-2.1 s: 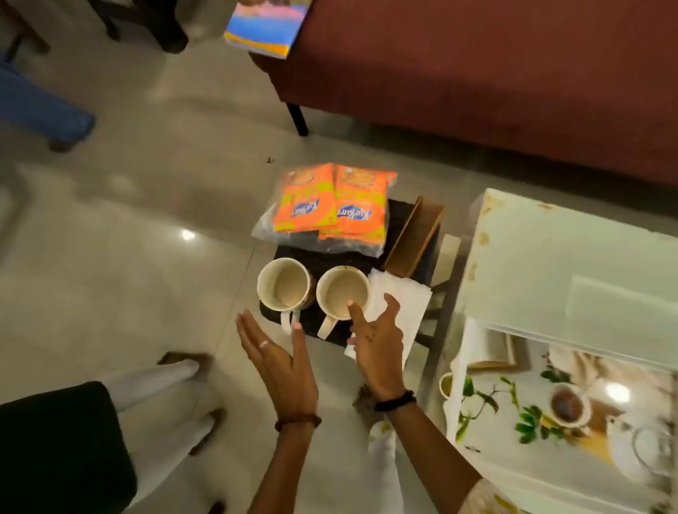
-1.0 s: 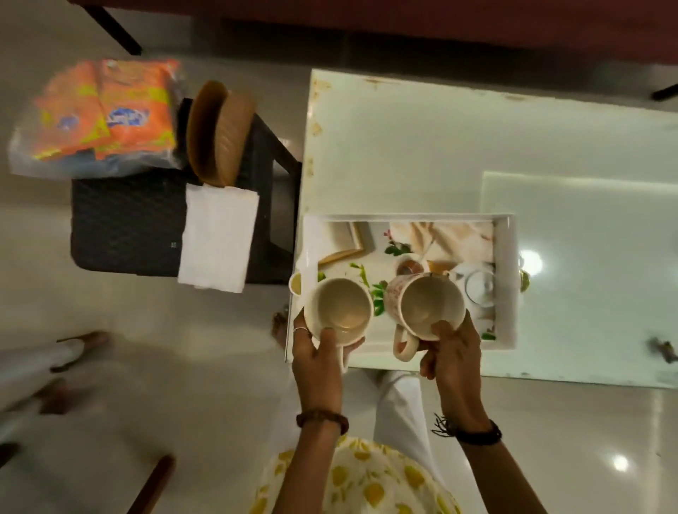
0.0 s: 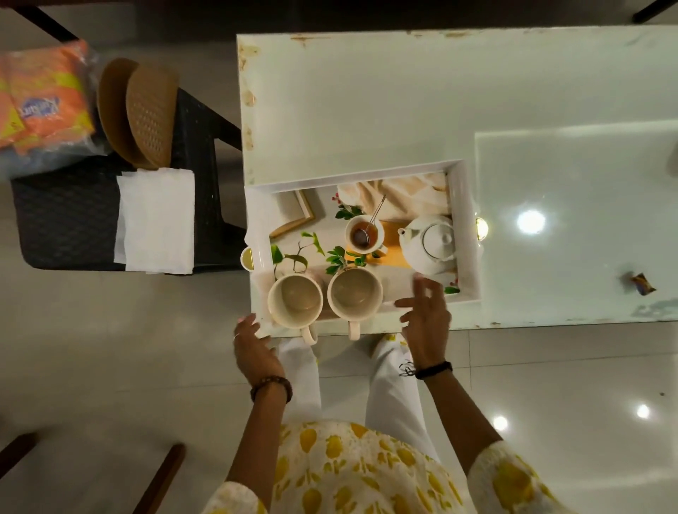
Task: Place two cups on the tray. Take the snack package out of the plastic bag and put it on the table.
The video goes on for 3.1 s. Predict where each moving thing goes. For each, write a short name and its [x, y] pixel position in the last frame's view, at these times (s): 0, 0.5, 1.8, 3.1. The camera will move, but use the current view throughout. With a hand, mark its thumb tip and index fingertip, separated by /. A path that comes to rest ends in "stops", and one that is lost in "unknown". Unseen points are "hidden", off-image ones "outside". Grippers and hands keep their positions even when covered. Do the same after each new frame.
white printed serving tray: [362, 244] [364, 236] [378, 224] [378, 224]
clear zip bag with blue seal: [44, 111] [44, 111] [44, 111] [295, 134]
left hand: [249, 321]/[253, 315] [282, 304]/[277, 300] outside [228, 160]/[234, 154]
right hand: [409, 284]/[413, 277] [437, 298]/[462, 297] outside/[2, 82] [244, 133]/[284, 111]

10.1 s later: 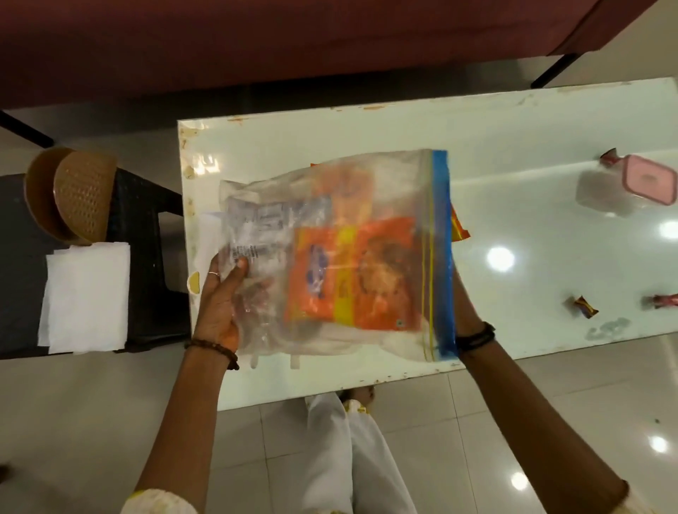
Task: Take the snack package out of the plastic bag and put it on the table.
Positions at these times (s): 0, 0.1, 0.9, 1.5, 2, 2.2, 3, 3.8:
clear zip bag with blue seal: [339, 258] [322, 241] [332, 240] [343, 258] [392, 326] [342, 281] [314, 292] [325, 266]
orange Kurkure snack packet: [353, 274] [406, 242] [361, 336] stops
orange Kurkure snack packet: [278, 233] [256, 225] [268, 215] [281, 240] [350, 260] [384, 244] [430, 294] [433, 275]
left hand: [246, 259]/[242, 242] [224, 257]/[228, 241] [240, 256]/[250, 243] [249, 272]/[247, 261] [299, 279]/[300, 257] [252, 258]/[249, 235] [239, 257]/[243, 251] [242, 282]/[242, 266]

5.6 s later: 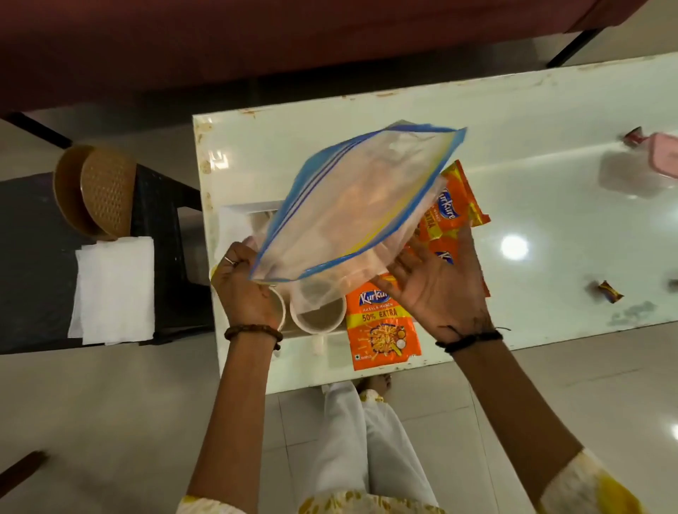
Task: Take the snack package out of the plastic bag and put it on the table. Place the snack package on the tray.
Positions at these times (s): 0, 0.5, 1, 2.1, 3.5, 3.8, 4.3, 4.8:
clear zip bag with blue seal: [350, 212] [355, 236] [310, 228] outside outside outside outside hidden
left hand: [245, 255]/[286, 263] [253, 269]/[254, 217] [295, 226]/[279, 201] [628, 148]/[610, 161] outside outside outside [601, 302]/[600, 273]
right hand: [461, 218]/[397, 220] [385, 244]/[374, 231] [350, 218]/[343, 210] outside outside outside outside [623, 284]/[605, 278]

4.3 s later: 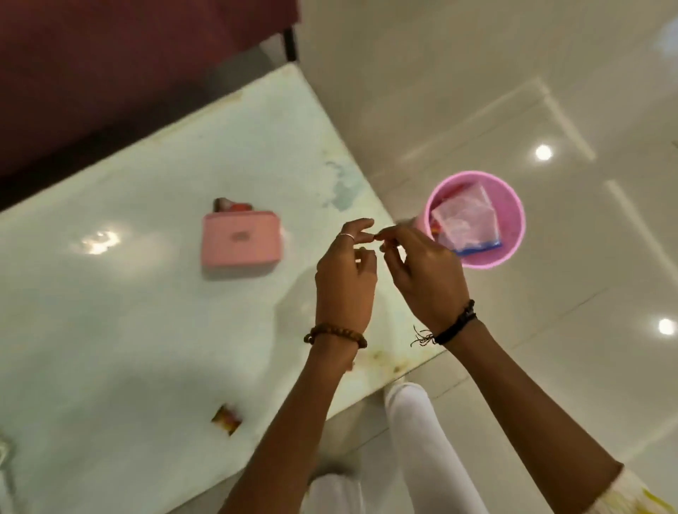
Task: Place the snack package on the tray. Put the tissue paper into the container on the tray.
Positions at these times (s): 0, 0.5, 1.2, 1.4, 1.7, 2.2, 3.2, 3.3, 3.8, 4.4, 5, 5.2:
left hand: [364, 252]/[375, 219] outside outside outside outside outside outside outside outside outside outside outside
right hand: [388, 242]/[380, 235] outside outside outside outside outside outside outside outside outside outside outside

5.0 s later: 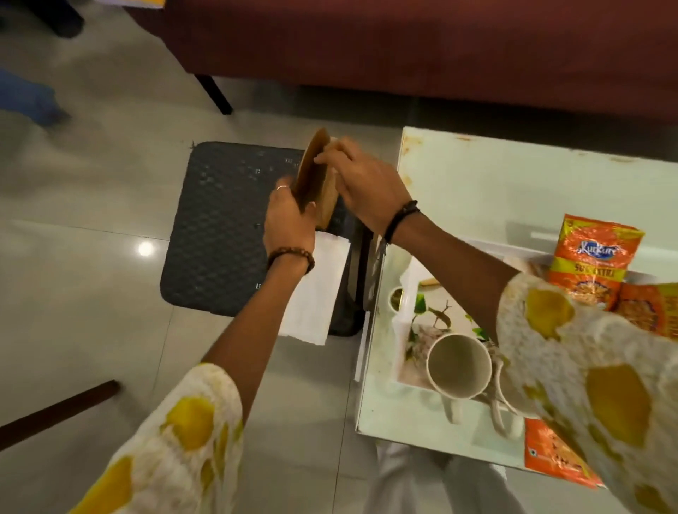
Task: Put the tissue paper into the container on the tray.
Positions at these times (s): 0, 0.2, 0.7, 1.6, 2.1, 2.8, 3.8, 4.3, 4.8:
white printed serving tray: [487, 323] [487, 323] [487, 323] [487, 323] [487, 323] [487, 323] [487, 323] [514, 326] [506, 318]
brown napkin holder: [318, 178] [325, 178] [493, 302] [496, 319] stops
stack of white tissue papers: [315, 288] [315, 288] [315, 288] [304, 278] [378, 311] [481, 291] [468, 312] [462, 309] [462, 309]
left hand: [313, 197]/[297, 182] [301, 180]/[299, 171] [477, 275]/[482, 268] [321, 288]/[320, 272] [328, 268]/[327, 258] [425, 269]/[440, 260] [431, 308]/[447, 299] [399, 347]/[388, 325] [402, 349]/[393, 337]
right hand: [329, 181]/[319, 156] [339, 180]/[330, 164] [518, 323]/[508, 314] [332, 304]/[339, 302] [401, 295]/[406, 288] [553, 305]/[560, 272] [556, 329]/[537, 324] outside/[677, 452] [645, 431]/[654, 439]

